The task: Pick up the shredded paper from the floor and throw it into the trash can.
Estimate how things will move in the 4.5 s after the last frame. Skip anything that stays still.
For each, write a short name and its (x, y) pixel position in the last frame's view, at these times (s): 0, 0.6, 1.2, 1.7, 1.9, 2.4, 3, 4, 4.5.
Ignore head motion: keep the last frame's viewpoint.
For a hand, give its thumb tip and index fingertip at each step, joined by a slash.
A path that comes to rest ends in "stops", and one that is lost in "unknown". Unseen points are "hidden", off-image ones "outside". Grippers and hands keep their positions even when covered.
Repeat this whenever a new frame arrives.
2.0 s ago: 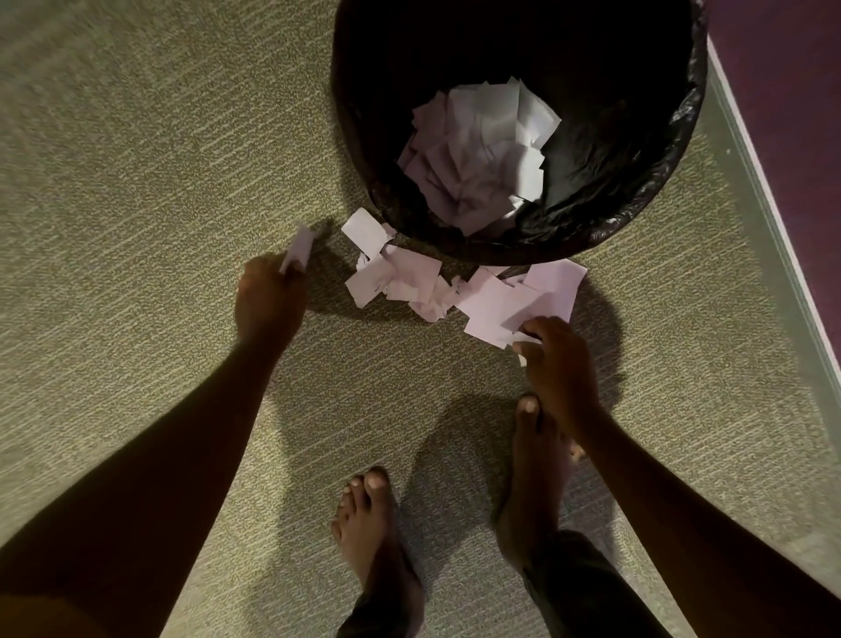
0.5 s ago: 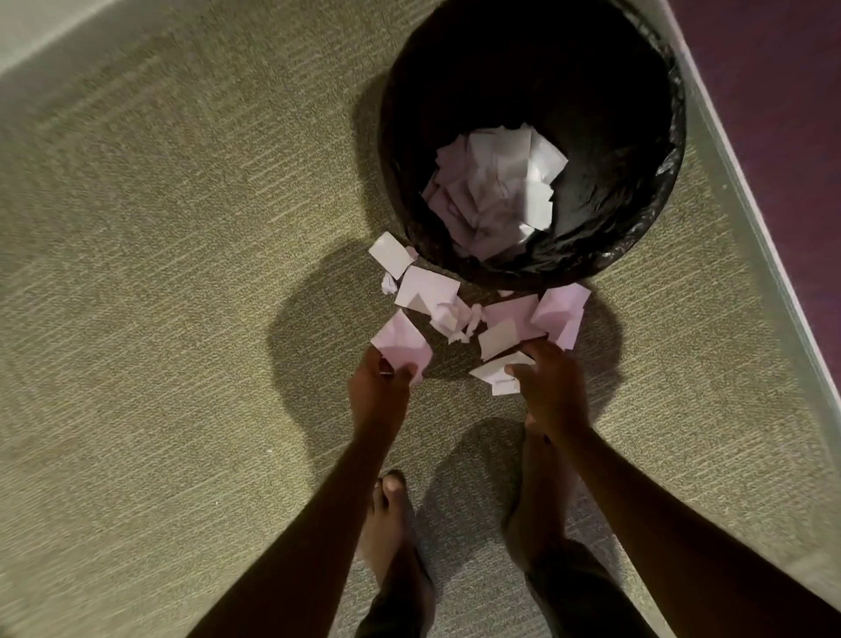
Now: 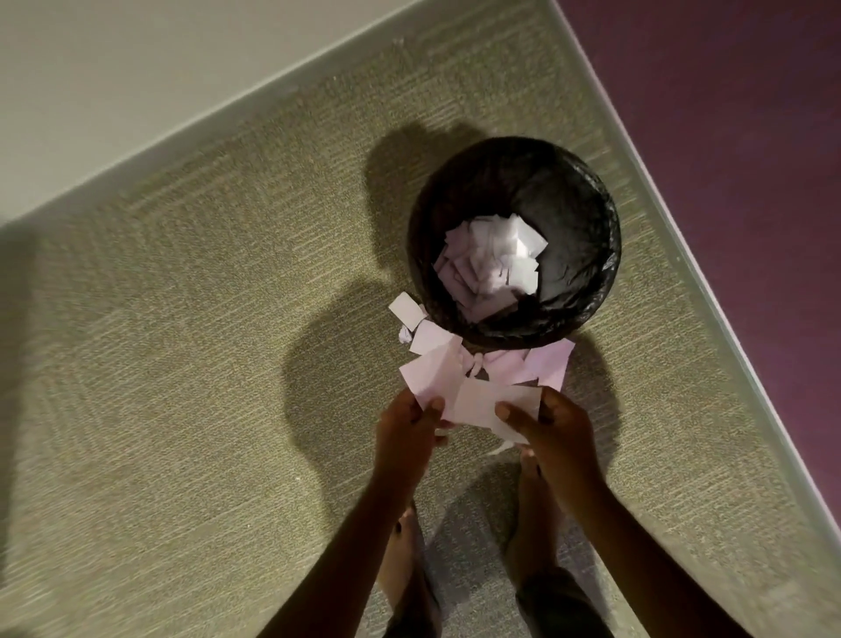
creased pink paper pieces: (432, 375) (466, 271) (459, 245) stops
bunch of pale pink paper pieces: (499, 405) (548, 258) (508, 261) (504, 278) stops
pink paper rectangle: (431, 338) (431, 338) (431, 338) (431, 338) (431, 338) (431, 338) (431, 338) (453, 352) (453, 344)
large pale pink paper piece: (552, 362) (552, 362) (552, 362) (552, 362) (552, 362) (552, 362) (544, 369) (493, 425) (488, 424)
left hand: (436, 400)/(434, 390) (480, 279)/(496, 279) (463, 248)/(485, 266) (375, 296)/(384, 304) (410, 332)/(400, 330) (433, 368)/(437, 321) (432, 367)/(434, 338) (443, 368)/(440, 345) (449, 346)/(444, 325)
right hand: (502, 410)/(512, 397) (561, 270)/(543, 265) (554, 253)/(542, 251) (659, 300)/(648, 303) (621, 340)/(624, 347) (544, 387)/(553, 347) (550, 384)/(564, 345) (508, 436)/(506, 413) (508, 437)/(503, 416)

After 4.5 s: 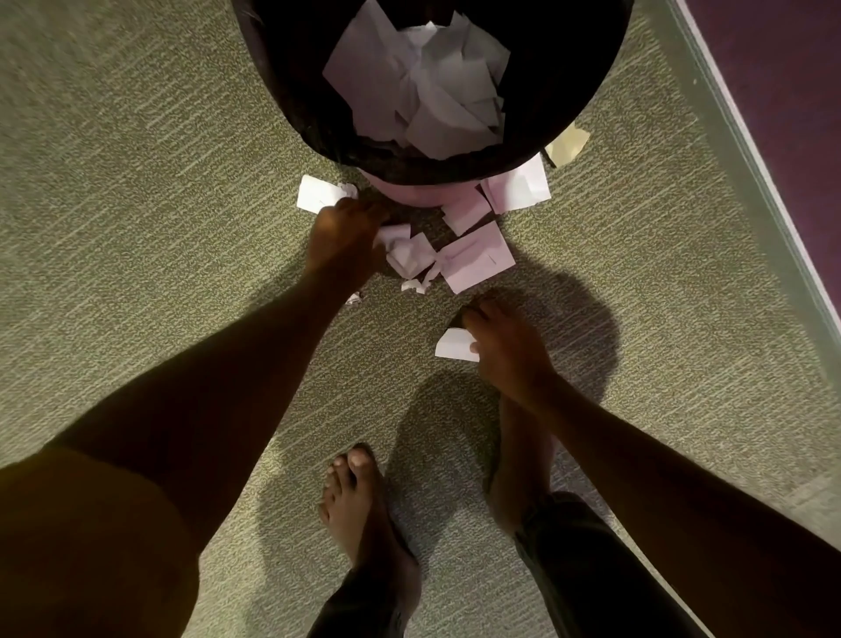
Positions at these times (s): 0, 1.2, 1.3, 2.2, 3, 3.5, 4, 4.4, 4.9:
pink paper rectangle: (392, 237) (388, 80) (365, 36) (428, 57) hidden hidden hidden hidden hidden
large pale pink paper piece: (456, 345) (532, 143) (522, 115) (494, 72) stops
folded pink paper sheet: (474, 257) (474, 257) (474, 257) (474, 257) (474, 257) (465, 259) (465, 260) (464, 264) (467, 276)
small folded pink paper scrap: (411, 255) (411, 255) (411, 255) (411, 255) (411, 255) (411, 255) (411, 255) (418, 256) (409, 272)
left hand: (386, 240)/(377, 212) (410, 93)/(410, 74) (383, 49)/(400, 32) (322, 189)/(342, 191) (368, 333)/(355, 239) (358, 309)/(359, 298) (364, 241)/(362, 247) (432, 278)/(410, 230) (423, 283)/(405, 271)
right hand: (481, 356)/(471, 329) (561, 71)/(568, 70) (544, 42)/(546, 39) (519, 202)/(513, 190) (470, 311)/(494, 253) (455, 284)/(500, 230) (456, 286)/(472, 233) (460, 290)/(473, 233) (462, 281)/(475, 234)

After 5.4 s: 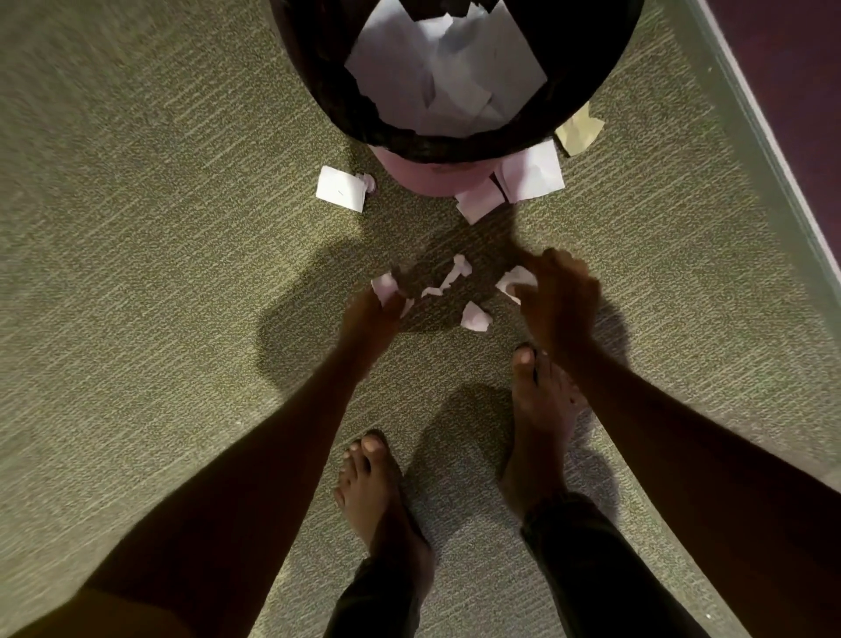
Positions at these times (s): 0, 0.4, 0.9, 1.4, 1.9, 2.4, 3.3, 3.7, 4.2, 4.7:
folded pink paper sheet: (516, 283) (502, 305) (491, 184) (470, 109) stops
small folded pink paper scrap: (386, 288) (399, 292) (417, 130) (439, 96) (457, 69) stops
small white paper rectangle: (342, 188) (342, 188) (342, 188) (342, 188) (342, 188) (342, 188) (362, 226) (370, 243) (390, 258) (402, 204)
twisted paper strip: (449, 276) (449, 276) (449, 276) (449, 276) (449, 276) (449, 276) (449, 276) (447, 306) (451, 313) (424, 248)
left hand: (403, 290)/(408, 306) (428, 294)/(439, 299) (346, 5)/(435, 29) outside/(375, 32) (216, 98)/(331, 137) (354, 219)/(314, 183) (323, 219)/(319, 209) (353, 204)/(372, 176) (373, 230)/(370, 224) (431, 262)/(424, 227)
right hand: (513, 289)/(520, 259) (502, 279)/(495, 271) outside/(498, 56) outside (556, 101)/(516, 129) (443, 310)/(459, 296) (479, 299)/(463, 269) (473, 303)/(455, 283) (465, 319)/(465, 315) (436, 284)/(445, 273)

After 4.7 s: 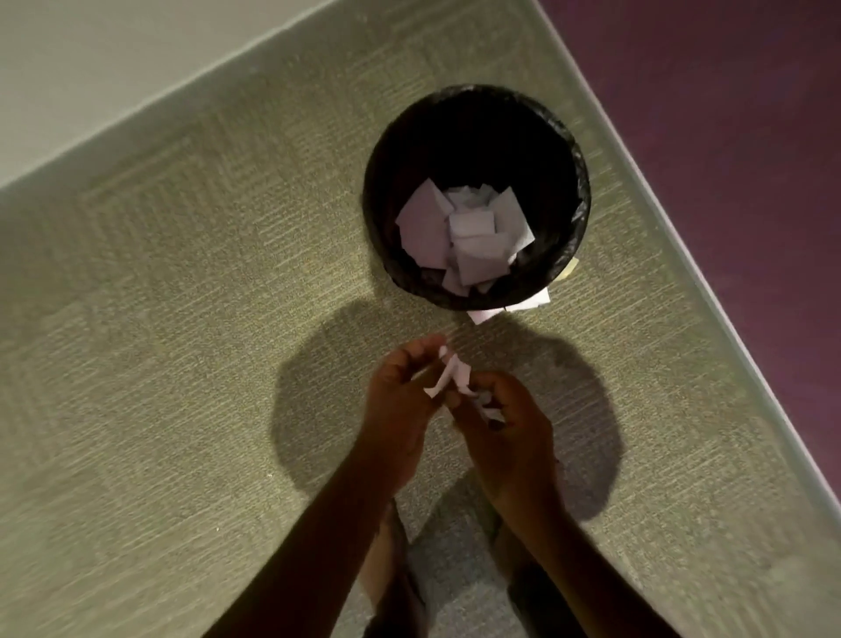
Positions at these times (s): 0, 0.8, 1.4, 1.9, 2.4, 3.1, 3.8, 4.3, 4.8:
small white paper rectangle: (426, 313) (480, 198) hidden hidden hidden hidden hidden hidden hidden
twisted paper strip: (449, 376) (501, 220) hidden hidden hidden hidden hidden hidden hidden
small pink paper slip: (484, 314) (484, 314) (484, 314) (484, 314) (484, 314) (498, 327) (525, 336) (543, 329) (503, 349)
pink paper square: (530, 301) (530, 301) (530, 301) (530, 301) (530, 301) (516, 292) (531, 309) (541, 309) (500, 338)
tan paper scrap: (568, 268) (568, 268) (568, 268) (568, 268) (568, 268) (568, 268) (568, 268) (553, 244) (542, 300)
left hand: (449, 371)/(446, 346) (468, 246)/(475, 191) (411, 240)/(416, 234) (465, 358)/(473, 361) (503, 311)/(470, 306) (493, 340)/(483, 339) (515, 348)/(508, 348) (520, 338)/(522, 334) (500, 362)/(493, 351)
right hand: (453, 391)/(459, 382) (487, 228)/(506, 189) (562, 224)/(594, 200) (616, 283)/(613, 282) (554, 328)/(558, 307) (516, 308)/(522, 268) (561, 354)/(555, 337) (559, 268)/(566, 260) (538, 325)/(545, 320)

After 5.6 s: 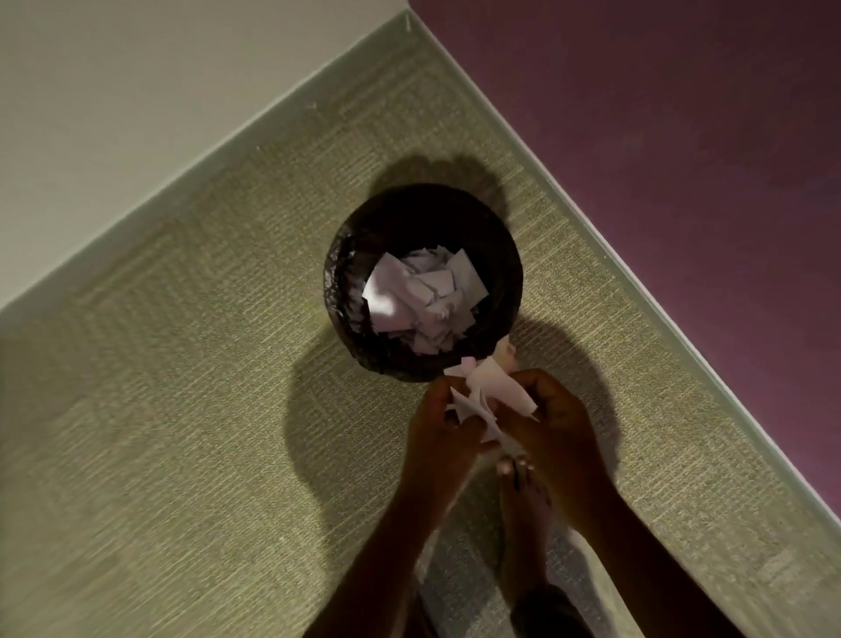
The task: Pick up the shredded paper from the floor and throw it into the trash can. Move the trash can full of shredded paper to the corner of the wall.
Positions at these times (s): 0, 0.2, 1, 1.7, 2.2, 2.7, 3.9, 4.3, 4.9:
trash can with black liner: (423, 283) (423, 283) (423, 283) (422, 285) (440, 282) (458, 168) outside (387, 5) outside
small pink paper slip: (470, 410) (440, 353) hidden hidden hidden hidden hidden hidden hidden
pink paper square: (464, 371) (426, 323) hidden hidden hidden hidden hidden hidden hidden
tan paper scrap: (503, 354) (471, 304) (454, 297) (454, 297) hidden hidden hidden hidden hidden
left hand: (482, 415)/(474, 390) (454, 352)/(440, 334) (395, 349)/(388, 327) (389, 359)/(381, 358) (399, 368)/(384, 361) (370, 264)/(348, 277) (343, 55)/(335, 52) (341, 59)/(334, 60) (336, 25)/(330, 28)
right hand: (487, 404)/(492, 386) (460, 353)/(464, 328) (468, 344)/(475, 325) (484, 333)/(490, 337) (518, 333)/(524, 338) (579, 254)/(583, 258) (448, 33)/(458, 38) (435, 45)/(444, 49) (429, 24)/(439, 28)

